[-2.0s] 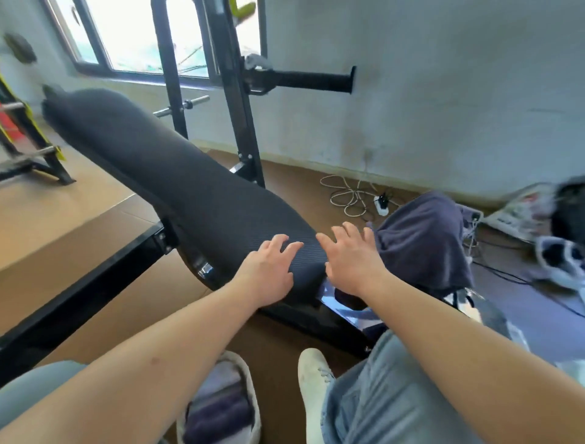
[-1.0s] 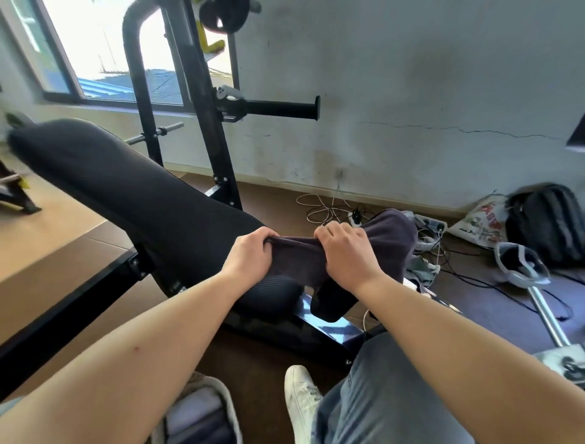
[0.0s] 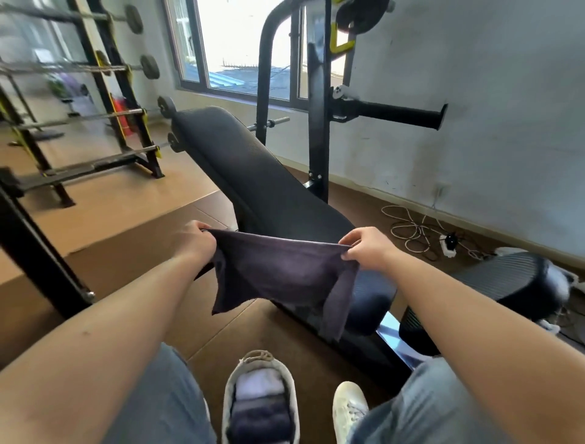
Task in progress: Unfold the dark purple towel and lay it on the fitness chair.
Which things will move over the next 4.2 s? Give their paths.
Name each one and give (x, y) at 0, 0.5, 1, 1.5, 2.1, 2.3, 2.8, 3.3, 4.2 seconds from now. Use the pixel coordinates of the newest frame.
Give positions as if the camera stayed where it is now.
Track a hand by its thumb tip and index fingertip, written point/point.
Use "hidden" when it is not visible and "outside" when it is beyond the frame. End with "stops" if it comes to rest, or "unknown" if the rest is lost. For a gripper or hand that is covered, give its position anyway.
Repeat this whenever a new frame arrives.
dark purple towel: (285, 273) (270, 285) (282, 250) (275, 254) (266, 269) (268, 261) (292, 238) (294, 238) (295, 229)
left hand: (200, 232)/(208, 228) (203, 259)/(200, 245) (195, 211)/(206, 202) (171, 198)/(179, 197) (151, 187)/(155, 180) (171, 172)/(172, 166) (227, 158)/(224, 157) (261, 162)/(258, 161) (276, 173)/(271, 164)
right hand: (346, 257)/(340, 249) (331, 273)/(326, 265) (365, 231)/(358, 223) (363, 222)/(361, 220) (362, 244)/(351, 239) (356, 247)/(347, 244) (351, 232)/(348, 236) (361, 230)/(359, 234) (341, 228)/(354, 221)

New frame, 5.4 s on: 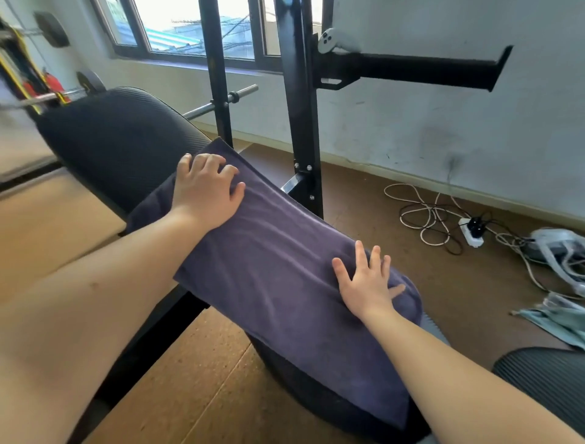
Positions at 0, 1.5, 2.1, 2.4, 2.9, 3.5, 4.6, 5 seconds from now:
dark purple towel: (283, 270) (268, 264) (266, 255) (269, 258) (272, 256) (246, 233) (224, 230) (222, 234)
left hand: (240, 183)/(231, 173) (224, 224)/(219, 197) (381, 338)/(384, 312) (400, 415)/(399, 367) (388, 362)/(394, 355) (274, 261)/(278, 262) (102, 204)/(107, 194) (102, 212)/(109, 217)
right hand: (336, 258)/(360, 241) (286, 277)/(307, 247) (400, 299)/(416, 280) (410, 300)/(416, 278) (413, 297)/(416, 288) (381, 241)/(374, 238) (230, 129)/(230, 131) (211, 139)/(213, 142)

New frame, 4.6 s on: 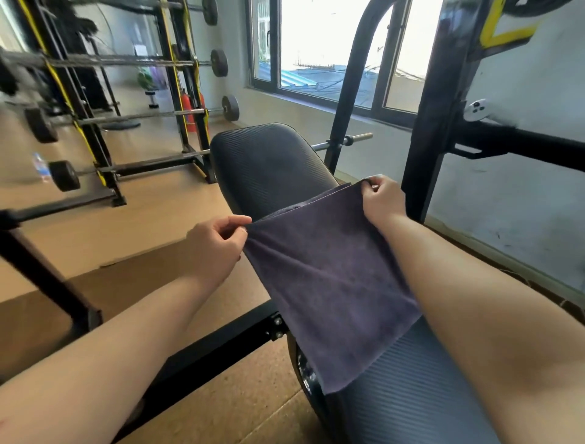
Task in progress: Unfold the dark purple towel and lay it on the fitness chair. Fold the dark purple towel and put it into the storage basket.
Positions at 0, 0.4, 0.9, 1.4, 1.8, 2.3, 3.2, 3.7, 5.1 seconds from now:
dark purple towel: (334, 279) (329, 282) (337, 279) (334, 267) (352, 279) outside outside outside outside
left hand: (243, 225)/(248, 217) (239, 231)/(242, 236) (256, 232)/(258, 231) (233, 205)/(233, 204) (200, 204)/(193, 197) (104, 323)/(102, 295) outside outside outside
right hand: (366, 181)/(362, 182) (342, 185)/(341, 188) (365, 182)/(363, 175) (411, 153)/(410, 157) (494, 150)/(498, 145) outside outside outside outside

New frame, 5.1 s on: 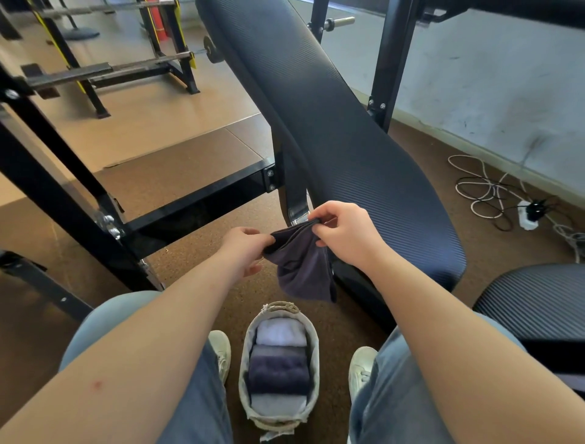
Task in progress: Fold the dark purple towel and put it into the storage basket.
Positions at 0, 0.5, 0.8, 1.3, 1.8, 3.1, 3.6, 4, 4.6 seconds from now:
left hand: (271, 240)/(263, 231) (255, 215)/(262, 210) (250, 221)/(264, 225) (268, 244)/(270, 240) (266, 239)/(265, 231) (276, 238)/(274, 228) (278, 220)/(274, 217) (271, 217)/(264, 206) (281, 224)/(286, 219)
right hand: (318, 224)/(309, 216) (329, 221)/(321, 215) (324, 221)/(319, 214) (324, 251)/(326, 227) (332, 249)/(336, 220) (339, 237)/(332, 221) (338, 219)/(332, 219) (327, 248)/(337, 198) (333, 224)/(322, 222)

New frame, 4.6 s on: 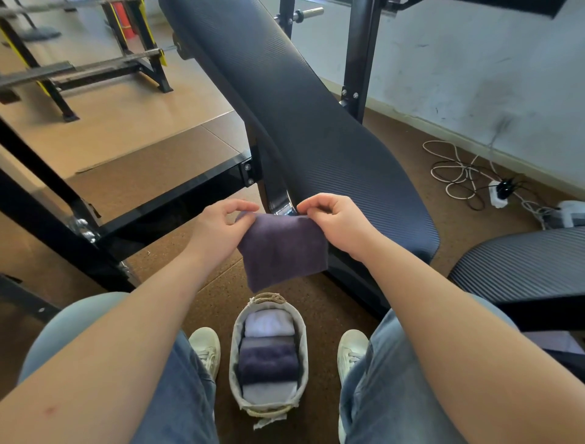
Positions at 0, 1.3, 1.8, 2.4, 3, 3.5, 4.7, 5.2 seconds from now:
dark purple towel: (283, 248) (288, 227) (289, 232) (272, 261) (272, 305) (265, 329) stops
left hand: (254, 212)/(259, 207) (256, 210)/(248, 187) (276, 252)/(267, 203) (253, 283)/(224, 232) (250, 316)/(247, 306) (246, 324)/(241, 325) (267, 350)/(261, 322) (268, 363)/(260, 323)
right hand: (306, 209)/(295, 208) (314, 204)/(321, 184) (311, 249)/(313, 194) (300, 272)/(307, 244) (296, 308)/(302, 292) (284, 323)/(288, 316) (269, 349)/(271, 322) (279, 374)/(273, 323)

